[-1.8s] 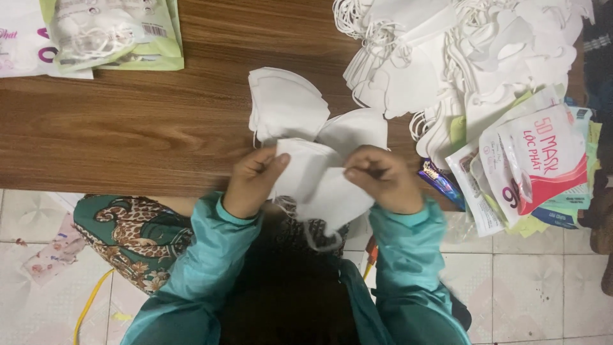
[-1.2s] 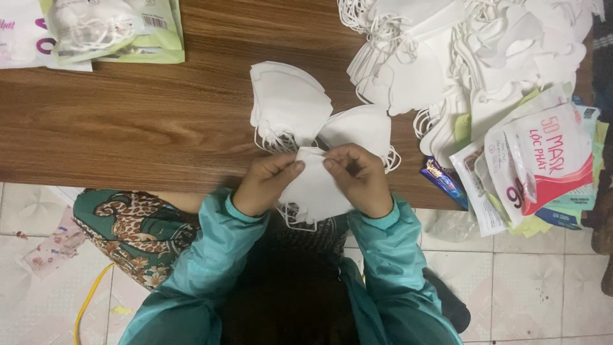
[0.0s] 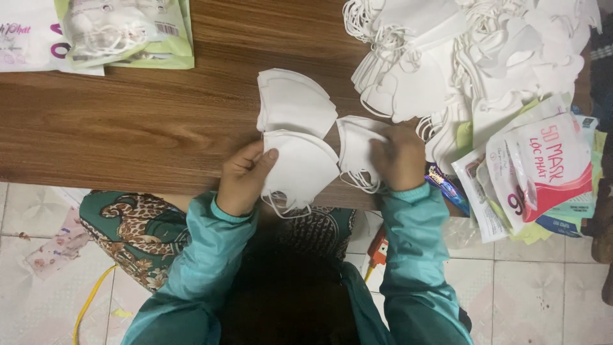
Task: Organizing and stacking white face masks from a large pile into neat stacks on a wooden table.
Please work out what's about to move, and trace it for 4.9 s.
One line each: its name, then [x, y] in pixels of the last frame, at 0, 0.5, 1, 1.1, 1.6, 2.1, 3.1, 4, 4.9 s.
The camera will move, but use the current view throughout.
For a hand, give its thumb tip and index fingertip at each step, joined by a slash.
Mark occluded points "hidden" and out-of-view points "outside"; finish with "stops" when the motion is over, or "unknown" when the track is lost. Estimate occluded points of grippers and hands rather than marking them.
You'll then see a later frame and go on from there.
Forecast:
small stack of white masks: [298, 167] [299, 169] [312, 181] [312, 181] [307, 171] [300, 161] [298, 163] [301, 172] [300, 172]
white face mask: [362, 144] [339, 186] [316, 183] [316, 183] hidden hidden hidden hidden hidden
white face mask: hidden [369, 137] [369, 137] [369, 137] [369, 137] [358, 141] [381, 163] hidden hidden
white face mask: hidden hidden hidden hidden hidden hidden [353, 136] [353, 136] [371, 139]
left hand: [273, 153]/[276, 141] [287, 158]/[292, 148] [291, 163]/[299, 155] [290, 162]/[298, 155] [287, 160]/[288, 145] [273, 148]/[258, 117] [278, 150]/[283, 140] [282, 155]/[284, 151] [276, 152]/[278, 148]
right hand: [371, 143]/[381, 133] [352, 171]/[356, 159] [327, 167]/[331, 160] [326, 166]/[329, 159] [346, 143]/[349, 137] [353, 145]/[375, 116] [383, 166]/[397, 152] [354, 144]/[363, 137] [379, 146]/[392, 135]

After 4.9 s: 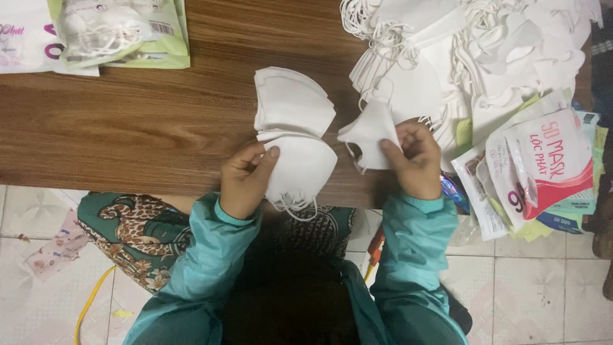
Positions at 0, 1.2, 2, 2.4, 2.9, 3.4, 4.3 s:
small stack of white masks: [299, 170] [311, 145] [313, 114] [316, 103] [317, 119] [319, 136] [248, 114]
white face mask: [371, 136] hidden outside stops
white face mask: hidden [415, 76] [431, 87] [428, 83] [334, 102] [327, 131] hidden
left hand: [275, 150]/[277, 146] [276, 121]/[282, 117] [289, 85]/[290, 87] [294, 77]/[296, 76] [295, 104]/[307, 101] [302, 118]/[311, 116] [214, 101]/[216, 99]
right hand: [380, 143]/[393, 132] [368, 125]/[372, 118] [413, 119]/[431, 107] [427, 110]/[434, 106] [307, 133]/[346, 71] [347, 117]/[348, 104] [297, 79]/[307, 57]

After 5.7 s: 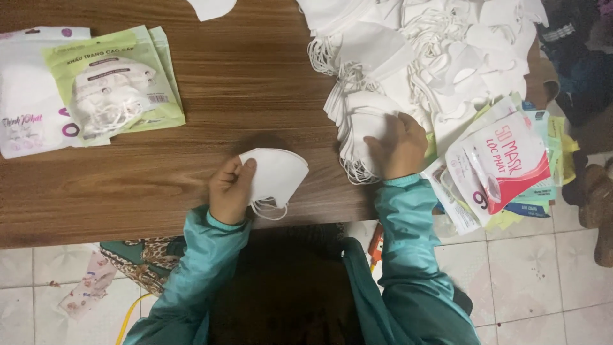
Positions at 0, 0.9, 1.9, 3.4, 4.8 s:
small stack of white masks: [275, 175] [287, 185] [283, 174] [289, 183] [293, 179]
white face mask: hidden [372, 144] [367, 142] [293, 186] hidden
left hand: [249, 164]/[252, 157] [265, 167]/[273, 163] [262, 165]/[266, 157] [271, 167]/[277, 160] [273, 169]/[276, 159]
right hand: [366, 140]/[389, 117] [299, 175]/[302, 168] [370, 152]/[389, 125] [302, 167]/[306, 163] [374, 141]/[387, 125]

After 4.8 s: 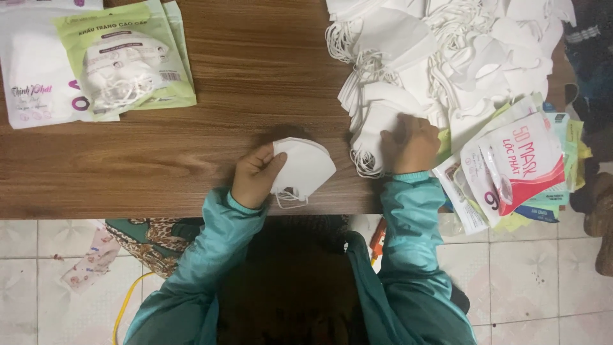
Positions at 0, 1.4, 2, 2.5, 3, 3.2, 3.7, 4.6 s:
small stack of white masks: [303, 167] [305, 173] [305, 168] [305, 157] [301, 152] [298, 151] [296, 155] [307, 164]
white face mask: [379, 130] [311, 178] hidden hidden hidden hidden hidden hidden
white face mask: hidden [389, 132] [389, 132] [377, 129] [379, 129] [381, 133] [342, 159] hidden
left hand: [284, 156]/[287, 146] [286, 156]/[293, 148] [289, 159]/[292, 147] [281, 144]/[283, 125] [287, 146]/[292, 133] [286, 144]/[290, 132] [286, 142]/[291, 136] [287, 145]/[291, 145]
right hand: [386, 134]/[401, 119] [316, 162]/[321, 155] [324, 150]/[332, 140] [384, 136]/[401, 120] [390, 130]/[401, 125] [406, 127]/[409, 127] [361, 139]/[365, 136] [389, 129]/[402, 116]

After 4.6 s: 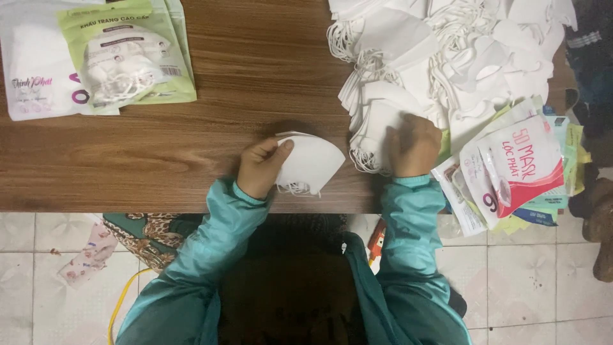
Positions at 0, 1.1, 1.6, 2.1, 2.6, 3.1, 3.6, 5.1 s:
white face mask: [378, 129] [378, 128] [380, 132] [394, 129] [340, 168] [317, 174] hidden hidden
white face mask: hidden hidden hidden hidden hidden [387, 129] [377, 133] [315, 173]
right hand: [391, 129]/[404, 116] [388, 131]/[407, 117] [395, 129]/[405, 124] [427, 116]/[432, 119] [354, 149]/[356, 141] [329, 155]/[330, 148] [387, 140]/[404, 121] [324, 164]/[327, 144]

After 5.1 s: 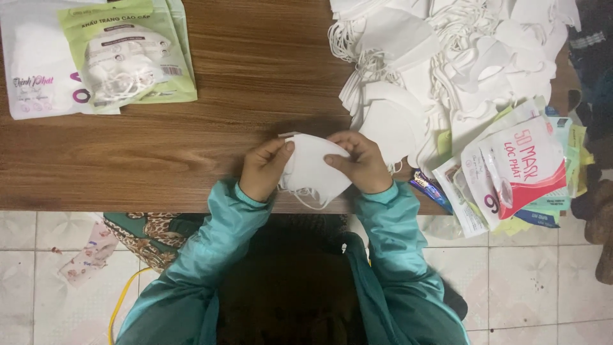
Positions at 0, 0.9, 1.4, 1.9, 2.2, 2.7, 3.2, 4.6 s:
small stack of white masks: [311, 167] [312, 165] [312, 164] [308, 162] [309, 170] [311, 171] [310, 165] [329, 158]
white face mask: [393, 127] [393, 127] [378, 131] [373, 157] [320, 175] [314, 173] hidden hidden
white face mask: hidden hidden hidden hidden [391, 128] [391, 128] [380, 129] [318, 111]
left hand: [291, 145]/[298, 146] [291, 145]/[296, 142] [291, 147]/[296, 144] [289, 146]/[292, 140] [293, 148]/[297, 144] [292, 149]/[300, 150] [290, 147]/[295, 147] [306, 129]/[313, 128]
right hand: [326, 161]/[329, 141] [354, 140]/[361, 131] [385, 134]/[404, 121] [388, 151]/[394, 145] [329, 165]/[331, 159] [321, 159]/[325, 158] [383, 124]/[400, 110] [346, 143]/[349, 136]

